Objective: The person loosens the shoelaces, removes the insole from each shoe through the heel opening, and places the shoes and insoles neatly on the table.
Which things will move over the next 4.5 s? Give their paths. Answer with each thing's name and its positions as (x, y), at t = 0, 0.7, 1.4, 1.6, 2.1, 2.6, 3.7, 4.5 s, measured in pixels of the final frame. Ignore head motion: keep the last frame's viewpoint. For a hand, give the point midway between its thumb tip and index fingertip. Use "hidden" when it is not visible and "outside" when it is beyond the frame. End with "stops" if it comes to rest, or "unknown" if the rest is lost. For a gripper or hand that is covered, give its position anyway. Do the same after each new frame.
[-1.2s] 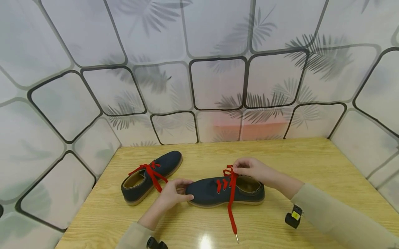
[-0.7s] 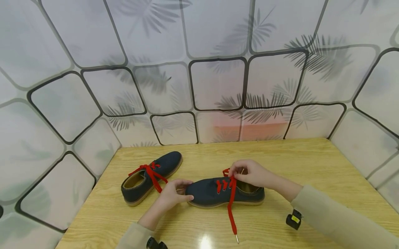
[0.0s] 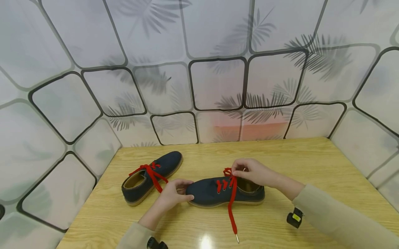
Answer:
right hand: (232, 175) (235, 168) (233, 175) (233, 174) (236, 165) (238, 166) (238, 180) (243, 159)

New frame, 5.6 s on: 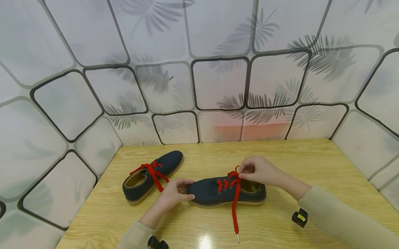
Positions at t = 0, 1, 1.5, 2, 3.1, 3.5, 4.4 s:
right hand: (239, 176) (249, 159) (243, 166) (239, 175) (246, 165) (239, 174) (248, 159)

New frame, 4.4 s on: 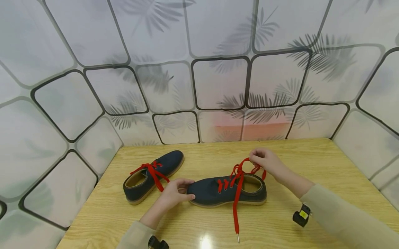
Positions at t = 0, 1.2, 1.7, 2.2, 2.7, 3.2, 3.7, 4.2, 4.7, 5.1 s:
red shoelace: (240, 174) (239, 176) (240, 174) (241, 171) (243, 170) (245, 170) (247, 170) (247, 169) stops
right hand: (249, 159) (241, 169) (245, 161) (249, 153) (255, 145) (262, 137) (267, 135) (274, 131) (285, 131) (292, 131)

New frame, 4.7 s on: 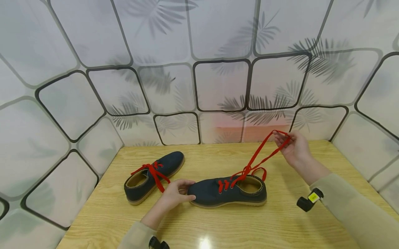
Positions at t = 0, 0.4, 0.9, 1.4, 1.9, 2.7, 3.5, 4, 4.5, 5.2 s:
red shoelace: (248, 169) (249, 168) (249, 170) (247, 172) (244, 175) (244, 173) (242, 175) stops
right hand: (285, 133) (292, 133) (278, 143) (256, 160) (247, 170) (249, 161) (247, 175) (247, 179) (247, 183) (245, 188)

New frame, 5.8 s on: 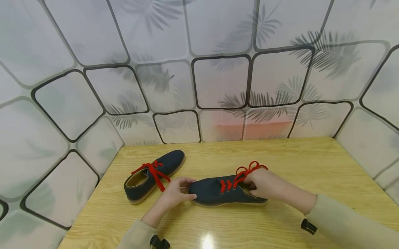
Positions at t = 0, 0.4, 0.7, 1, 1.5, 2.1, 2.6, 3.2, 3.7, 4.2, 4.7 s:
right hand: (246, 192) (246, 194) (247, 194) (246, 193) (246, 192) (245, 188) (250, 187) (246, 183) (244, 181) (248, 182) (248, 181)

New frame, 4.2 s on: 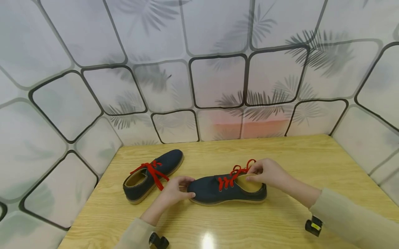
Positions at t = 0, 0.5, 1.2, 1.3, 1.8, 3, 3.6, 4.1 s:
tan insole: (249, 184) (250, 183) (250, 184) (250, 184) (250, 184) (258, 180) (261, 180) (265, 179)
right hand: (246, 180) (246, 178) (246, 178) (246, 177) (248, 176) (263, 173) (269, 173) (275, 172)

